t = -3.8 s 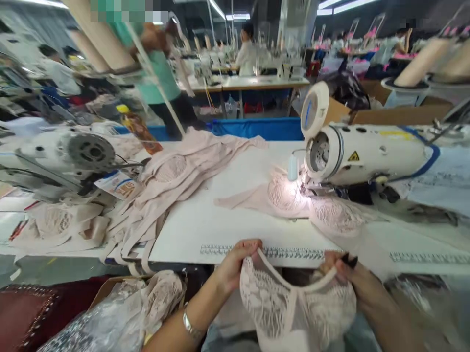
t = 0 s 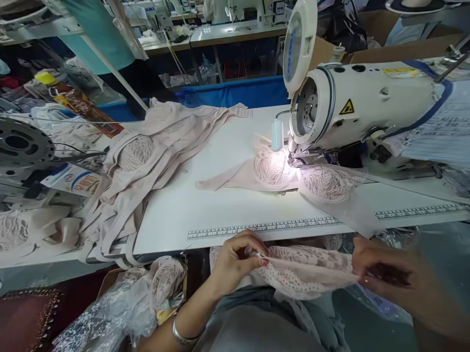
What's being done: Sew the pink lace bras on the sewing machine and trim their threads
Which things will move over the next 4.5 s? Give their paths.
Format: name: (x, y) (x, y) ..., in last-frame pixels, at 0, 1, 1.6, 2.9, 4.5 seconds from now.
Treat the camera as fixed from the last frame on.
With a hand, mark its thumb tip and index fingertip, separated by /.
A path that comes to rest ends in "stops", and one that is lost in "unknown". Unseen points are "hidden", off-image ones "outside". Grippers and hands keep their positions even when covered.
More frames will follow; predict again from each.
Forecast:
black thread snips: (386, 276) (348, 264) (341, 268) (336, 260) hidden
left hand: (270, 259)/(266, 257) (304, 265)/(292, 274) (318, 260)/(306, 270) (317, 256)/(310, 267) (281, 264)/(274, 261)
right hand: (353, 272)/(361, 281) (323, 256)/(327, 267) (316, 257)/(318, 261) (318, 248)/(312, 251) unknown

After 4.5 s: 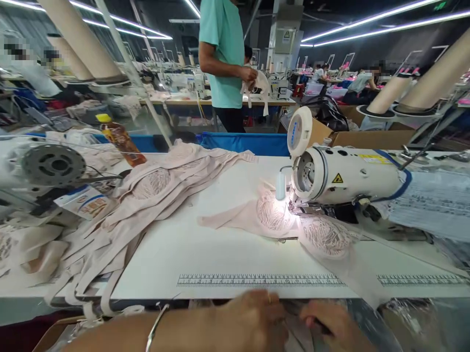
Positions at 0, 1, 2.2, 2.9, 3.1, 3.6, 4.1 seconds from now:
pink lace bra: (299, 225) (296, 222) (291, 223) (294, 227) (293, 228) (286, 229) (278, 214)
left hand: (281, 334)/(273, 329) (281, 227)/(287, 225) (273, 212)/(281, 217) (292, 234)/(290, 220) (288, 228)/(288, 223) (277, 214)/(286, 216) (294, 233)/(289, 231)

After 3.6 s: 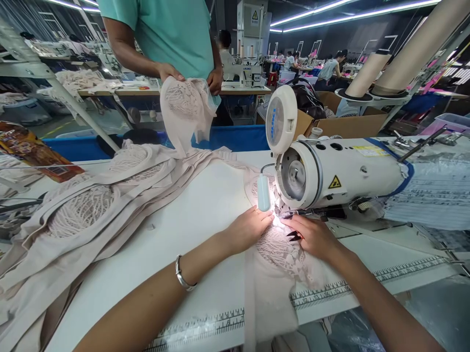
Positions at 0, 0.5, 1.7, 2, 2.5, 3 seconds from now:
pink lace bra: (273, 237) (262, 219) (264, 216) (263, 214) (259, 215) (263, 215)
left hand: (261, 222)/(271, 222) (282, 241)/(277, 239) (289, 252)/(279, 239) (288, 252)/(276, 241) (284, 249)/(279, 243) (288, 253)/(277, 243)

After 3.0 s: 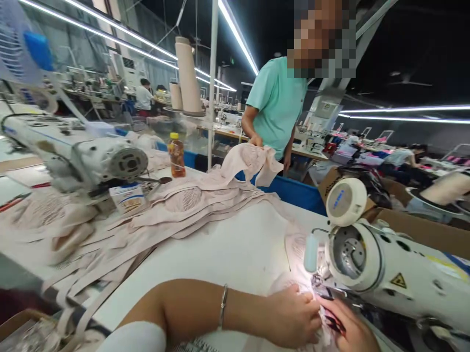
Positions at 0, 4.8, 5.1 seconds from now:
left hand: (323, 342)/(311, 320) (316, 319)/(304, 304) (319, 337)/(310, 310)

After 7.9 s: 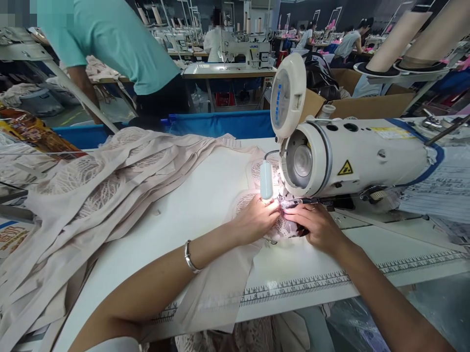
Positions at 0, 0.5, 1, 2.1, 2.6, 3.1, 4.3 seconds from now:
pink lace bra: (248, 217) (248, 216) (247, 213) (241, 200) (242, 196) (241, 199) outside
black thread snips: (302, 231) (300, 231) (304, 232) (305, 219) (305, 214) (305, 210) hidden
left hand: (274, 215)/(273, 219) (280, 224)/(269, 218) (276, 221)/(283, 223) (262, 196)/(270, 200) (254, 195)/(270, 192) (243, 192)/(245, 180) outside
right hand: (304, 219)/(284, 217) (303, 218)/(285, 218) (304, 218)/(290, 224) (307, 216)/(300, 212) (307, 193)/(292, 200) (304, 211)/(302, 216) outside

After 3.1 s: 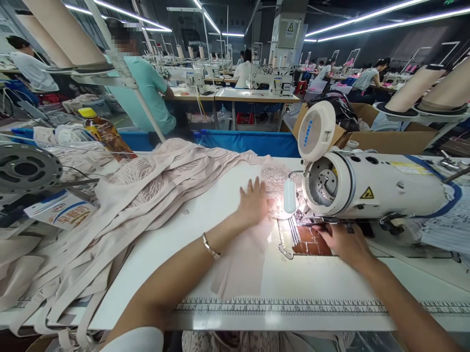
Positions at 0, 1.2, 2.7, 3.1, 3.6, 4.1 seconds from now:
pink lace bra: (261, 210) outside outside outside outside outside
black thread snips: (323, 229) hidden outside outside outside outside
left hand: (264, 204)/(266, 193) outside outside outside outside outside
right hand: (321, 230)/(319, 234) outside outside outside outside outside

